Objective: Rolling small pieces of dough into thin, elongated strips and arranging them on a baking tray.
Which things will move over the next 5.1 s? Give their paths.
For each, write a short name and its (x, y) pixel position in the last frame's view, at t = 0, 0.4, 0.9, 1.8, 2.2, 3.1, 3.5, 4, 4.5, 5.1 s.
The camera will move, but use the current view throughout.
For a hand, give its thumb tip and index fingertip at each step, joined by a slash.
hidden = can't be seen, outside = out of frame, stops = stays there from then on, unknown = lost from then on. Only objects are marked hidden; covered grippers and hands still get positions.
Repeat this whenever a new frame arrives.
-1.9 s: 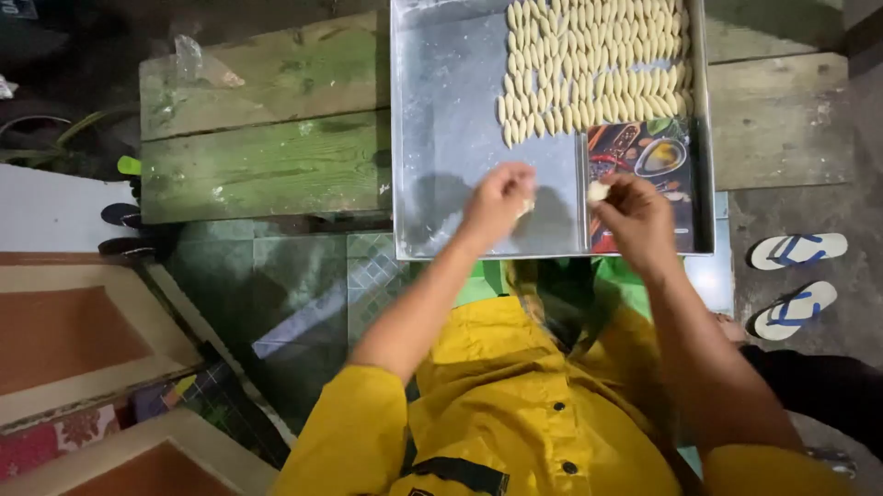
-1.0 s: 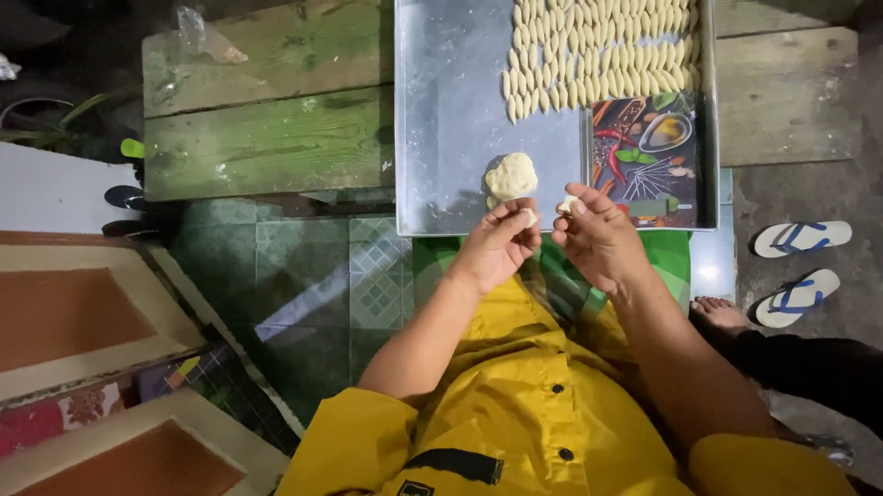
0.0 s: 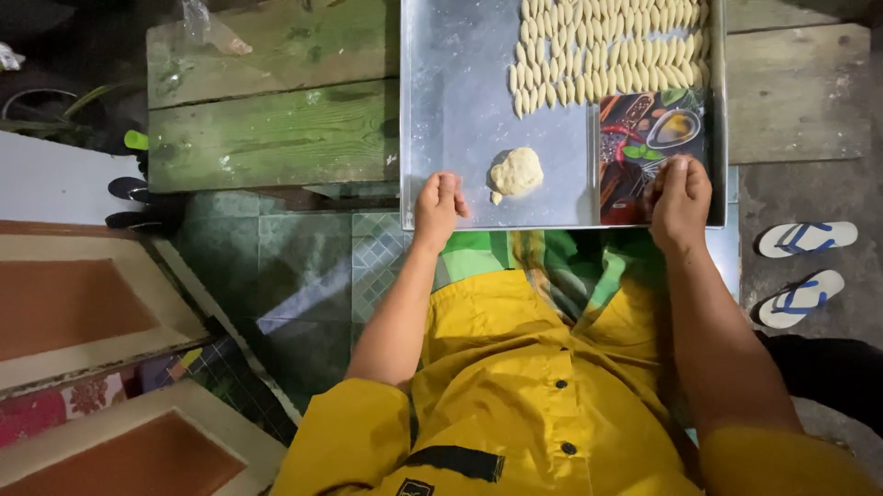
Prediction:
left hand: (446, 177)/(458, 181) (440, 178)/(455, 168) (438, 176)/(453, 175) (454, 175)/(460, 175) (439, 170)/(458, 180) (447, 165)/(464, 170) (463, 168)/(466, 165) (451, 165)/(463, 165) (453, 164)/(465, 160) (448, 159)/(466, 172)
right hand: (688, 155)/(660, 170) (674, 160)/(660, 152) (675, 160)/(659, 156) (646, 166)/(637, 164) (646, 164)/(636, 173) (646, 156)/(639, 152) (638, 160)/(631, 150) (645, 156)/(638, 144) (644, 150)/(634, 142) (661, 147)/(642, 156)

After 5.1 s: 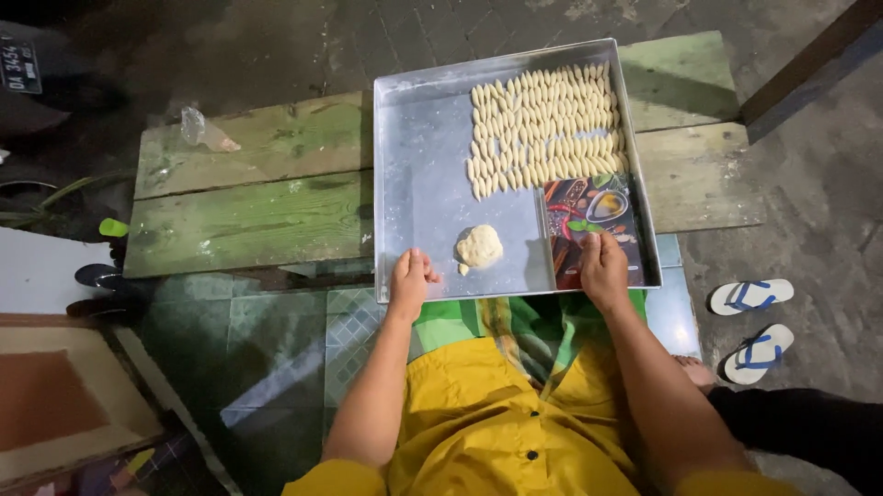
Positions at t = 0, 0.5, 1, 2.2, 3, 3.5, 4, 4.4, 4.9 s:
right hand: (592, 236)/(579, 244) (584, 238)/(575, 237) (581, 241)/(581, 226) (593, 239)/(587, 231) (598, 235)/(589, 233) (593, 237)/(587, 228) (596, 236)/(590, 227) (595, 237)/(585, 234) (583, 236)/(582, 227)

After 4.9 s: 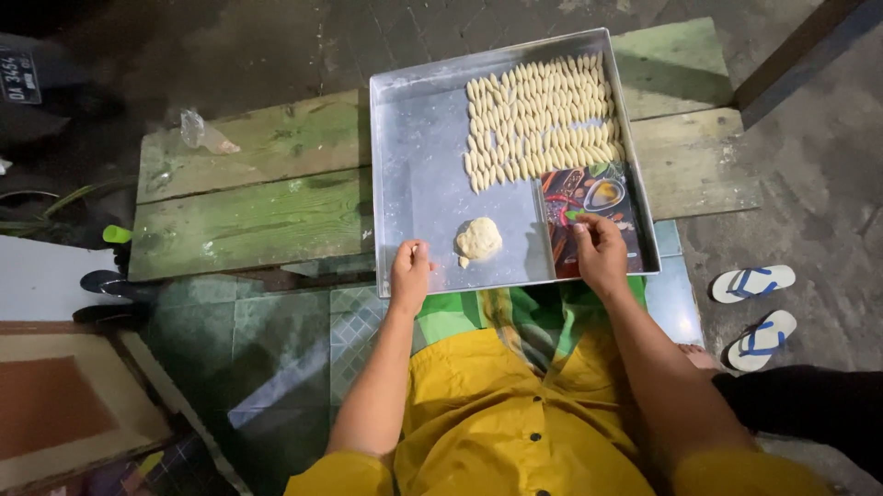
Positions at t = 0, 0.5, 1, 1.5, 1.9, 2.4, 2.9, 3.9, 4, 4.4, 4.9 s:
small dough piece: hidden hidden hidden hidden (582, 223) (495, 278) (491, 275) (484, 269) (480, 267) (497, 249) (464, 177)
left hand: (420, 247)/(425, 246) (419, 242)/(430, 242) (418, 241)/(428, 238) (411, 240)/(428, 252) (411, 235)/(425, 240) (462, 218)/(469, 216) (446, 259)/(475, 216) (429, 223)/(487, 215) (428, 223)/(482, 213) (482, 242)/(488, 244) (465, 177)/(466, 181)
right hand: (576, 229)/(575, 220) (585, 225)/(576, 232) (581, 227)/(572, 226) (587, 226)/(575, 238) (581, 226)/(586, 212) (486, 272)/(479, 253) (480, 264)/(487, 221) (539, 217)/(517, 205) (496, 260)/(495, 246) (503, 261)/(508, 250) (518, 271)/(527, 253)

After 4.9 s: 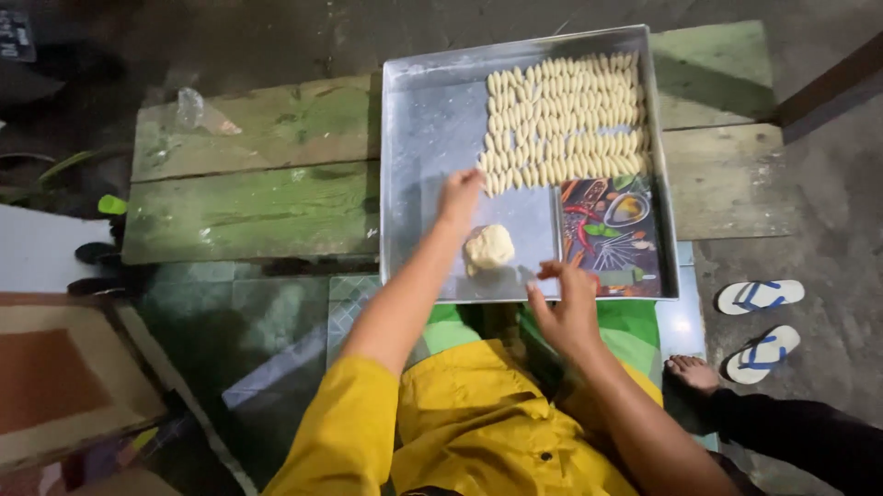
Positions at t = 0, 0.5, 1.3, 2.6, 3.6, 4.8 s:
small dough piece: (479, 174) (485, 141) hidden hidden hidden hidden
small dough piece: hidden hidden hidden (529, 259) (503, 228) hidden
left hand: (480, 174)/(480, 177) (474, 132)/(474, 134) (469, 261)/(474, 222) (445, 239)/(523, 207) (504, 225)/(506, 233) (489, 275)/(500, 223)
right hand: (531, 287)/(542, 269) (533, 304)/(541, 296) (543, 242)/(557, 186) (570, 209)/(558, 178) (517, 278)/(530, 250) (497, 264)/(498, 243)

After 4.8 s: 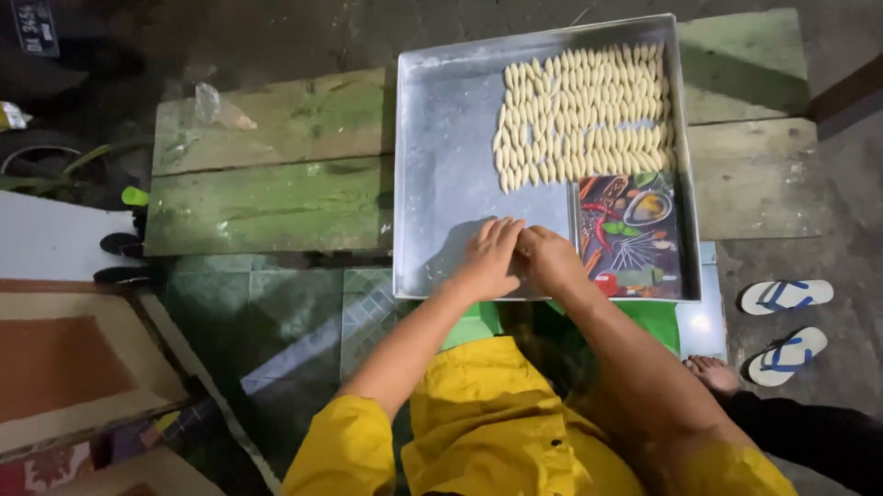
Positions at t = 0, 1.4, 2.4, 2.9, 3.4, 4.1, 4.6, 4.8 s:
small dough piece: hidden (563, 281) (640, 237) stops
small dough piece: hidden hidden hidden hidden (546, 256) (541, 257) (631, 205) (641, 195)
left hand: (510, 275)/(522, 222) (557, 278)/(556, 275) (506, 267)/(510, 255) (515, 261)/(522, 239) (512, 255)/(519, 240) (516, 266)/(517, 242) (516, 268)/(513, 234) (514, 266)/(513, 234)
right hand: (518, 264)/(520, 242) (556, 291)/(562, 272) (572, 263)/(573, 244) (522, 262)/(524, 248) (539, 259)/(545, 253) (540, 265)/(540, 256) (641, 209)/(639, 200) (583, 239)/(581, 220)

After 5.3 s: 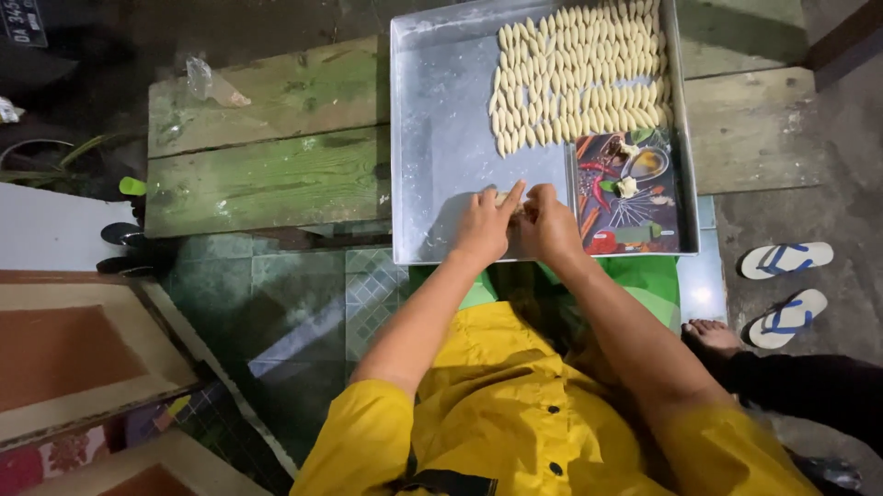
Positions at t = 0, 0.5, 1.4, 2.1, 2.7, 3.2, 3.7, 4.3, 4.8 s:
small dough piece: (628, 150) (628, 150) (628, 150) (628, 150) (641, 154) (612, 195) (574, 248) (611, 247) (610, 249)
small dough piece: hidden hidden hidden (630, 161) (613, 171) stops
small dough piece: hidden hidden hidden hidden hidden hidden (550, 246) (486, 252) (471, 257)
left hand: (496, 227)/(516, 189) (508, 210)/(516, 204) (505, 216)/(515, 196) (509, 220)/(510, 181) (498, 229)/(500, 205) (567, 242)/(569, 230) (558, 256)/(555, 250) (487, 252)/(488, 249) (471, 252)/(487, 259)
right hand: (519, 219)/(525, 206) (524, 218)/(535, 211) (520, 216)/(526, 208) (627, 167)/(638, 159) (645, 155)/(642, 144) (565, 262)/(562, 246) (573, 255)/(577, 247) (606, 258)/(610, 234) (614, 246)/(601, 233)

